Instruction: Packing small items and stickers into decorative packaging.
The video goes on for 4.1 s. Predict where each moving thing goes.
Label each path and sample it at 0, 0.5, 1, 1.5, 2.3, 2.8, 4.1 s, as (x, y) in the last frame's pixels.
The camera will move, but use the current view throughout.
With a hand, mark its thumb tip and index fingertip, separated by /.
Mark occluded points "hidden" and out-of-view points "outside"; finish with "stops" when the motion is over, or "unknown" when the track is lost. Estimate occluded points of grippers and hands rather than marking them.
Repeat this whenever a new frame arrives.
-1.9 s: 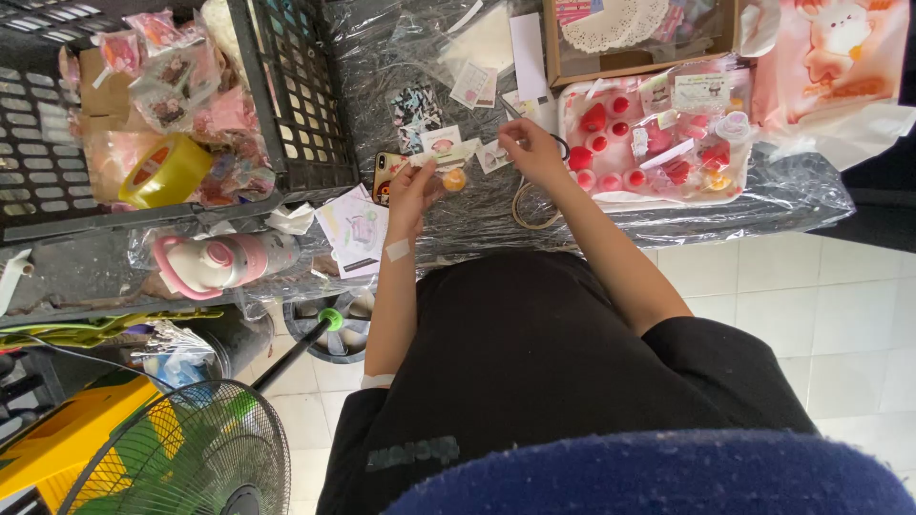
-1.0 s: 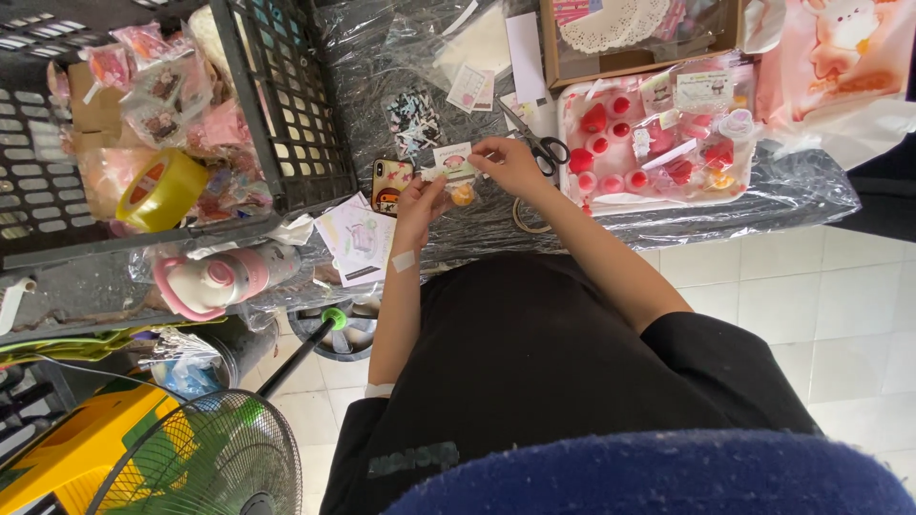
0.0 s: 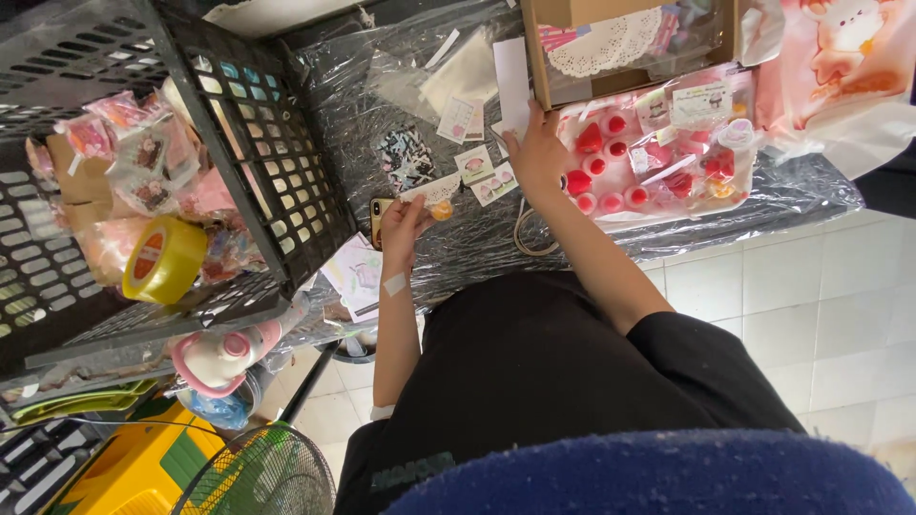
small clear bag with orange charm: (441, 207) (436, 218) (434, 229) (435, 232) (437, 236) (437, 239) (498, 265)
white lace doily piece: (434, 190) (430, 201) (428, 211) (429, 214) (434, 218) (433, 222) (490, 247)
white sticker card with pink drawing: (512, 137) (512, 137) (512, 137) (512, 137) (512, 137) (511, 135) (487, 209)
long white sticker strip: (512, 83) (493, 86) (460, 109) (468, 121) stops
left hand: (419, 197)/(421, 200) (414, 209)/(415, 212) (411, 217)/(413, 218) (413, 220)/(415, 225) (417, 223)/(420, 225) (417, 227)/(418, 228) (481, 251)/(483, 248)
right hand: (506, 134)/(535, 102) (507, 132)/(526, 106) (483, 159)/(480, 150) (521, 147)/(509, 113) (511, 157)/(502, 112) (502, 145)/(505, 140) (500, 244)/(489, 225)

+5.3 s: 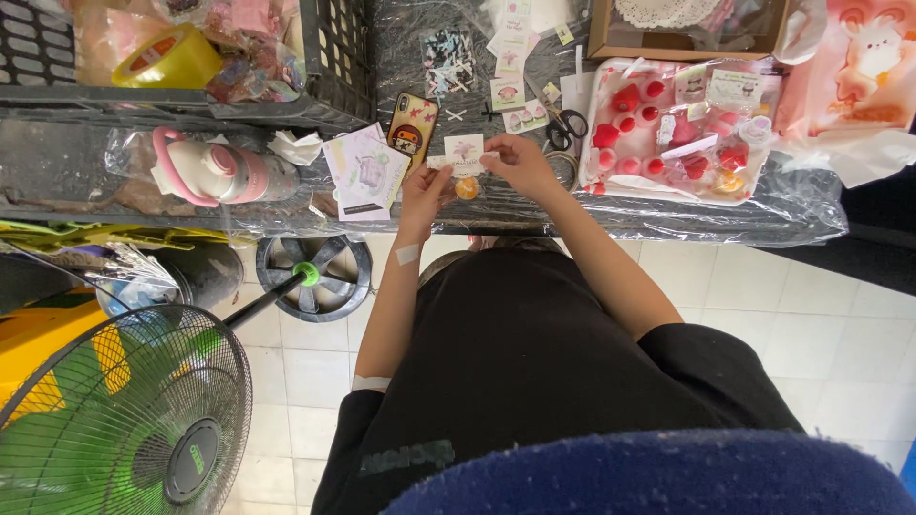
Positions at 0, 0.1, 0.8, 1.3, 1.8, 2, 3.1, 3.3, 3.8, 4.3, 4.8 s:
small clear bag with orange charm: (467, 185) (465, 179) (493, 168) (535, 170) (563, 144) (573, 138) (574, 141) (568, 142) (541, 151) (492, 152) (439, 153)
white lace doily piece: (452, 167) (450, 162) (489, 154) (534, 151) (563, 124) (572, 119) (572, 121) (566, 123) (539, 132) (487, 134) (427, 135)
white sticker card with pink drawing: (464, 149) (463, 143) (498, 139) (548, 134) (580, 104) (591, 97) (589, 96) (581, 100) (547, 111) (483, 112) (414, 112)
left hand: (449, 167)/(451, 170) (445, 162)/(448, 166) (478, 152)/(482, 147) (521, 147)/(524, 147) (546, 121)/(547, 121) (555, 117)/(555, 118) (555, 118)/(556, 120) (549, 122)/(551, 120) (521, 131)/(523, 132) (472, 138)/(474, 135) (418, 138)/(421, 137)
right hand: (483, 161)/(484, 152) (482, 157)/(482, 148) (513, 153)/(516, 142) (558, 152)/(560, 142) (586, 128)/(592, 112) (595, 122)/(601, 105) (594, 118)/(598, 103) (587, 121)/(592, 102) (558, 130)/(563, 115) (519, 125)/(514, 118) (444, 120)/(448, 117)

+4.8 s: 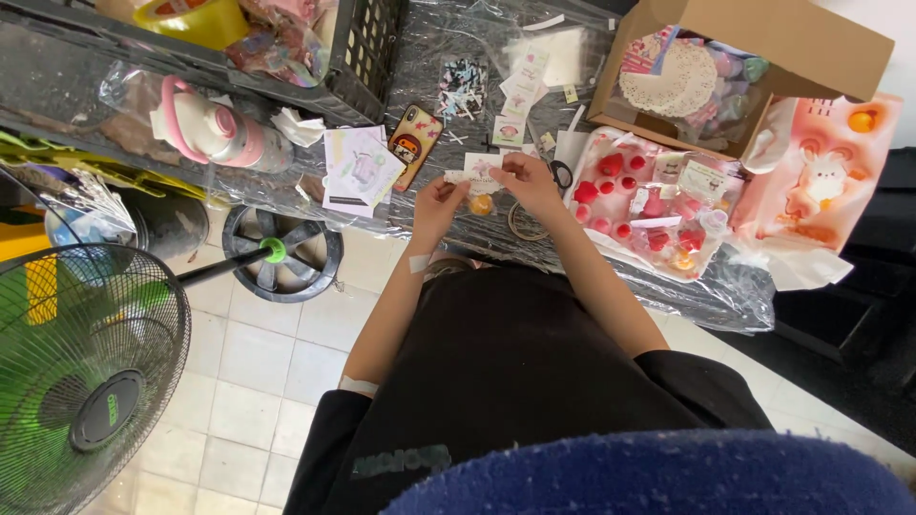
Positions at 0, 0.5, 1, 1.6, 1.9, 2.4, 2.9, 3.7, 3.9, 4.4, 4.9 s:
small clear bag with orange charm: (481, 202) (476, 190) (456, 177) (477, 184) (483, 194) (480, 197) (479, 193) stops
white lace doily piece: (474, 183) (469, 170) (455, 158) (474, 166) (480, 176) (480, 179) (479, 177) (480, 172) (478, 174) (482, 168) (479, 152)
white sticker card with pink drawing: (482, 167) (481, 143) (497, 160) (511, 150) stops
left hand: (466, 184)/(467, 183) (460, 170)/(461, 177) (441, 160)/(437, 170) (462, 166)/(463, 169) (465, 174)/(468, 180) (467, 176)/(467, 183) (467, 176)/(462, 182) (463, 165)/(465, 163) (465, 169)/(465, 164) (466, 176)/(462, 162) (471, 181)/(464, 171)
right hand: (494, 174)/(497, 171) (492, 158)/(494, 157) (504, 178)/(513, 163) (498, 170)/(498, 162) (500, 177)/(501, 179) (500, 180)/(501, 178) (500, 178)/(501, 178) (495, 182)/(501, 169) (499, 180)/(499, 177) (510, 164)/(505, 165) (510, 147)/(505, 146)

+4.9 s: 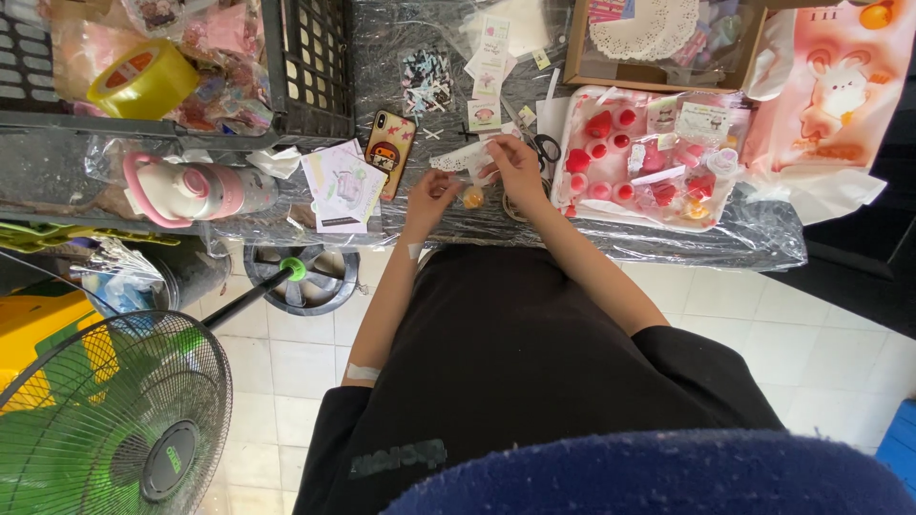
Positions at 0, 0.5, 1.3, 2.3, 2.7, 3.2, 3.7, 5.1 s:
small clear bag with orange charm: (469, 192) (450, 177) (452, 178) (451, 177) (450, 176) (453, 157) hidden (435, 175)
white lace doily piece: (461, 157) (494, 148) (499, 149) (501, 148) (491, 152) (478, 173) (483, 188) hidden
black-handled scissors: (540, 146) (540, 146) (540, 146) (540, 146) (540, 146) (540, 146) (540, 146) (500, 164)
left hand: (459, 186)/(451, 176) (430, 174)/(424, 168) (428, 171)/(422, 159) (422, 169)/(416, 150) (458, 171)/(453, 163) (460, 159)/(449, 146) (479, 201)/(474, 189) (477, 194)/(487, 173)
right hand: (491, 145)/(486, 145) (521, 146)/(518, 146) (520, 154)/(522, 137) (521, 154)/(525, 137) (514, 157)/(516, 146) (496, 177)/(491, 160) (500, 182)/(499, 164) (506, 176)/(514, 164)

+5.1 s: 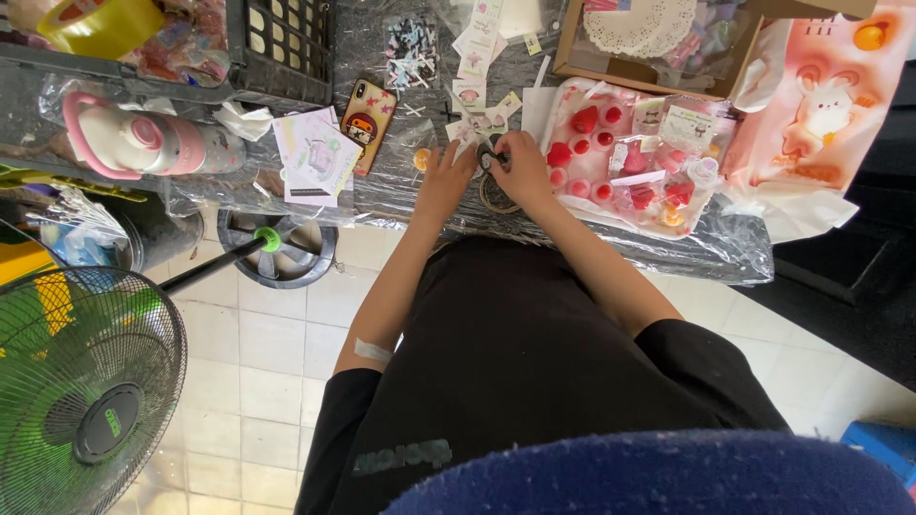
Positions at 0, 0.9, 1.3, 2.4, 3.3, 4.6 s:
white lace doily piece: hidden (452, 164) (452, 164) hidden (467, 167) (383, 180)
black-handled scissors: (487, 146) (469, 136) stops
thin white tape roll: (499, 192) (492, 190) (485, 189) (474, 194) (512, 204) (512, 204)
left hand: (461, 176)/(473, 154) (483, 199)/(477, 188) (463, 179)/(478, 179) (466, 197)/(470, 177) (457, 162)/(448, 164) (365, 185)/(364, 202)
right hand: (492, 159)/(501, 147) (504, 171)/(502, 162) (504, 176)/(491, 147) (457, 167)/(456, 160) (489, 160)/(494, 150) (499, 158)/(503, 154)

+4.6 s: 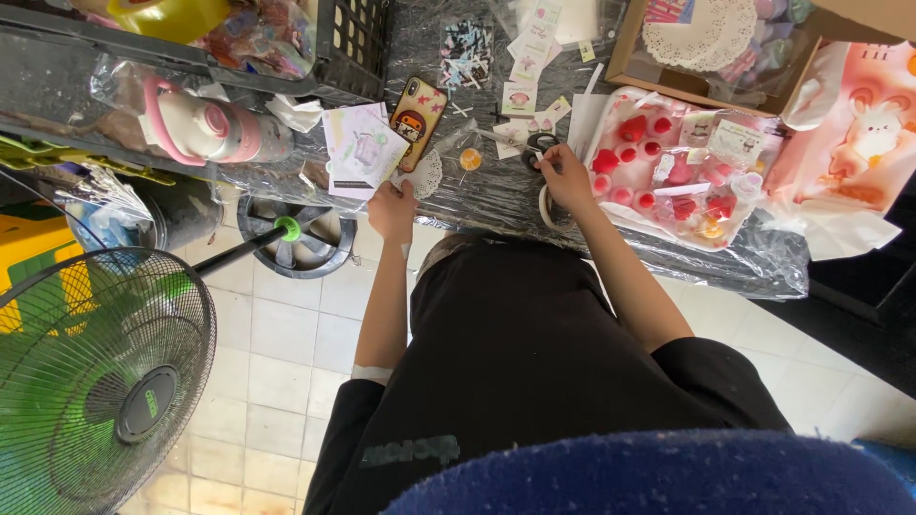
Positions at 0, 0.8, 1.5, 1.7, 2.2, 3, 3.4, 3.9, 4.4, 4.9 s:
white lace doily piece: (425, 176) (433, 172) (453, 175) (460, 176) (482, 179) stops
thin white tape roll: (557, 209) (557, 200) (554, 185) (559, 177) (566, 162) (556, 161) (569, 158) (572, 163) stops
left hand: (407, 180)/(403, 197) (438, 165)/(428, 158) (494, 132)/(500, 133) (507, 124)/(515, 117) (516, 104)/(523, 95) (506, 109)/(512, 104) (486, 94)/(494, 95) (490, 100)/(497, 104) (490, 103)/(500, 100) (483, 108)/(490, 103)
right hand: (542, 161)/(546, 157) (536, 153)/(540, 148) (523, 143)/(526, 138) (532, 127)/(533, 120) (537, 104)/(538, 99) (518, 109)/(544, 87) (536, 134)/(550, 120) (543, 125)/(549, 133) (542, 123)/(550, 131) (540, 129)/(543, 132)

